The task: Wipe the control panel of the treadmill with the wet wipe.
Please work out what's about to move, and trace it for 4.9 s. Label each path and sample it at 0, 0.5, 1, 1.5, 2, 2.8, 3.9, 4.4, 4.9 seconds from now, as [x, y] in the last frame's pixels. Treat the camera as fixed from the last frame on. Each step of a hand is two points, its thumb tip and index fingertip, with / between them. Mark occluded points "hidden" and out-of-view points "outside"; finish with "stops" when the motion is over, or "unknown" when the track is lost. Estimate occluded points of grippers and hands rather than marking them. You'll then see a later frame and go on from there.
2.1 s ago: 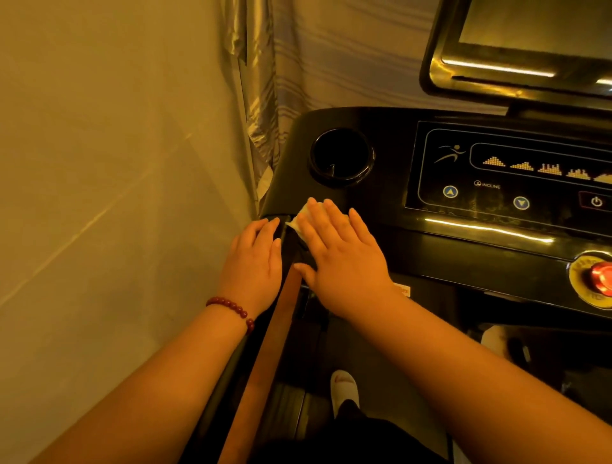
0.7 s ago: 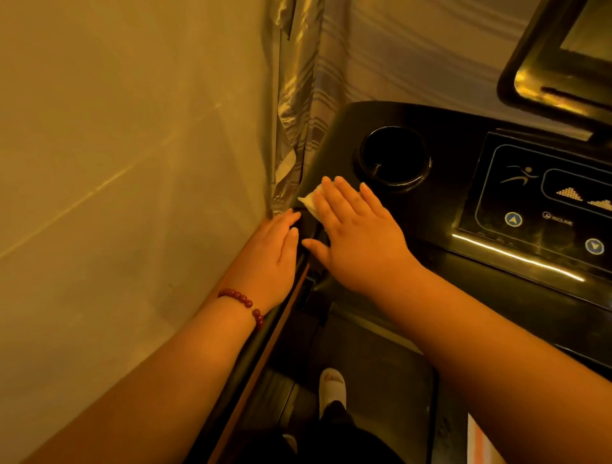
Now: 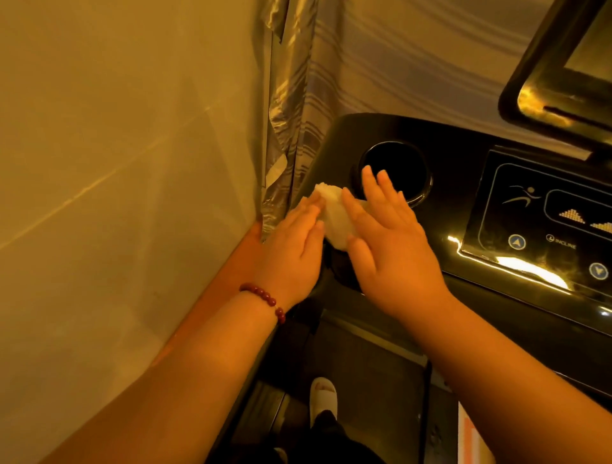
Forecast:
white wet wipe: [334, 215] [339, 219] [339, 213] [325, 192] [323, 185] [330, 166] [340, 152] [358, 131] [379, 113]
left hand: [320, 221]/[324, 194] [326, 218]/[333, 190] [338, 208]/[335, 172] [340, 192]/[329, 161] [341, 194]/[336, 159] [347, 171]/[341, 139] [350, 161]/[355, 127] [364, 128]/[372, 106] [373, 111]/[398, 86]
right hand: [351, 231]/[343, 184] [366, 239]/[353, 220] [373, 180]/[381, 136] [372, 179]/[379, 135] [372, 179]/[378, 134] [370, 178]/[377, 138] [368, 177]/[376, 139] [368, 177]/[375, 140] [410, 129]/[402, 104]

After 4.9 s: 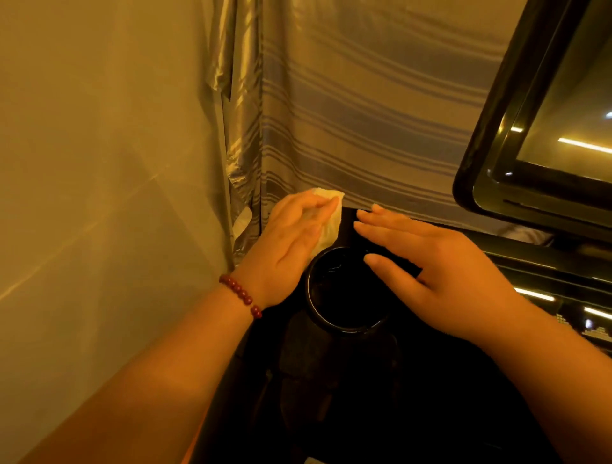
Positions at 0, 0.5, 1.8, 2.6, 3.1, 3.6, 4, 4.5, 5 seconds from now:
white wet wipe: [323, 216] [319, 223] [379, 256] [390, 268] [415, 302] [419, 325] [419, 347] [439, 444] outside
left hand: [316, 215]/[341, 186] [288, 251]/[295, 218] [307, 272]/[320, 236] [311, 275]/[319, 236] [318, 299]/[320, 249] [320, 307]/[313, 255] [327, 349]/[301, 293] [338, 422]/[328, 342] [313, 443]/[302, 373]
right hand: [358, 255]/[346, 213] [324, 238]/[314, 241] [358, 275]/[337, 219] [340, 274]/[344, 213] [364, 316]/[377, 238] [357, 338]/[381, 259] [349, 354]/[384, 274] [372, 463]/[387, 370] outside/[385, 422]

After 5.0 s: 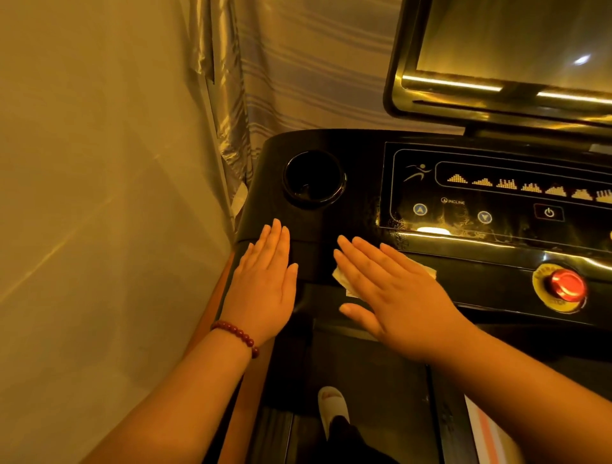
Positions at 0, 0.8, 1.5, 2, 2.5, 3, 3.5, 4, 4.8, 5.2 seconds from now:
white wet wipe: [378, 275] [369, 284] [395, 268] [404, 260] [411, 224] [414, 210] [415, 214] [411, 181] [411, 154] [421, 160]
left hand: [292, 261]/[282, 224] [301, 266]/[293, 227] [332, 240]/[333, 202] [337, 240]/[336, 201] [342, 222]/[339, 190] [347, 191]/[349, 160] [350, 190]/[352, 158] [352, 167]/[350, 144] [353, 168]/[350, 151] [355, 169]/[351, 153]
right hand: [339, 297]/[340, 252] [326, 308]/[327, 250] [342, 266]/[374, 217] [351, 256]/[384, 211] [368, 213]/[395, 175] [370, 205]/[390, 165] [370, 212]/[386, 170] [371, 177]/[383, 141] [388, 163]/[374, 131] [396, 167]/[391, 144]

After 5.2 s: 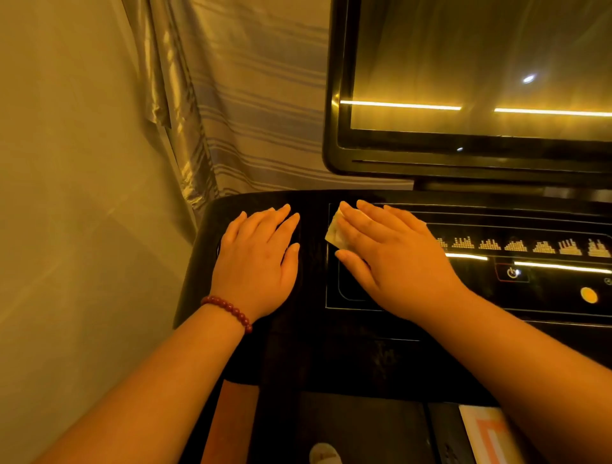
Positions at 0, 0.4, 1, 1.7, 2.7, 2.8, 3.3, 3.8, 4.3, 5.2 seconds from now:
white wet wipe: [363, 231] [378, 226] [376, 208] [383, 245] [412, 336] [400, 353] [429, 394] [406, 393] [419, 387] [465, 375]
left hand: [295, 242]/[293, 218] [299, 236]/[295, 211] [324, 248]/[311, 213] [323, 270]/[314, 233] [337, 325]/[328, 266] [336, 326]/[328, 269] [329, 336]/[327, 281] [346, 344]/[337, 288] [353, 339]/[347, 283] [368, 332]/[360, 278]
right hand: [333, 246]/[333, 210] [342, 263]/[335, 209] [334, 229]/[336, 185] [335, 255]/[354, 209] [351, 352]/[384, 288] [343, 375]/[372, 311] [372, 404]/[407, 336] [350, 406]/[382, 344] [373, 405]/[396, 342] [402, 382]/[442, 323]

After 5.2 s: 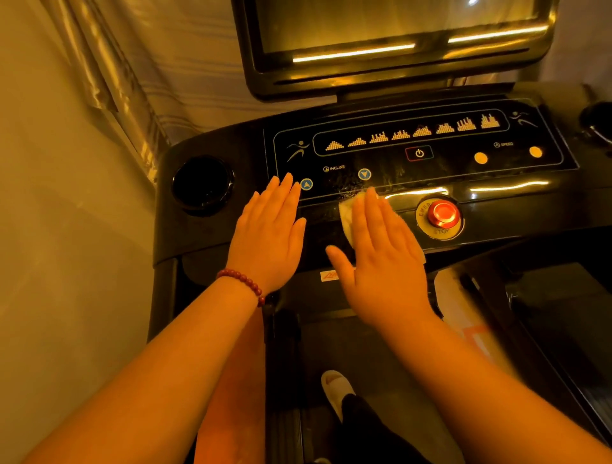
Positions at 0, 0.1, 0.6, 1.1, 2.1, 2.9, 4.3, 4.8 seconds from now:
white wet wipe: [378, 229] [373, 237] [363, 212] [352, 178] [354, 162] [362, 121] [399, 131] [403, 147]
left hand: [302, 216]/[293, 181] [303, 216]/[295, 180] [301, 198]/[296, 173] [301, 198]/[296, 161] [303, 159]/[302, 134] [318, 138]/[308, 106] [359, 149]/[340, 112] [370, 159]/[346, 125]
right hand: [329, 242]/[360, 198] [327, 258]/[358, 213] [318, 225]/[341, 178] [321, 199]/[326, 154] [343, 194]/[322, 150] [350, 149]/[329, 112] [391, 152]/[361, 120] [400, 158]/[360, 142]

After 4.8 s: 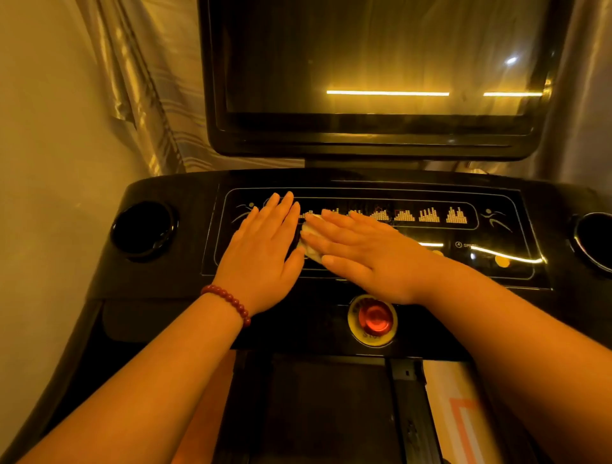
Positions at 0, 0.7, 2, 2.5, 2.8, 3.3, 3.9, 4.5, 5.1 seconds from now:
white wet wipe: [339, 239] [381, 279] [447, 353] [431, 362] [405, 369] [388, 369] [426, 340] [451, 322] [456, 280]
left hand: [304, 245]/[297, 198] [322, 295]/[316, 244] [336, 324]/[327, 271] [330, 340]/[327, 284] [315, 336]/[315, 285] [314, 335]/[314, 288] [352, 324]/[349, 268] [387, 302]/[373, 256] [412, 293]/[393, 253]
right hand: [327, 256]/[301, 222] [381, 291]/[348, 257] [422, 384]/[405, 330] [428, 383]/[388, 346] [403, 386]/[358, 348] [381, 387]/[349, 349] [402, 356]/[403, 307] [420, 349]/[425, 291] [433, 309]/[423, 253]

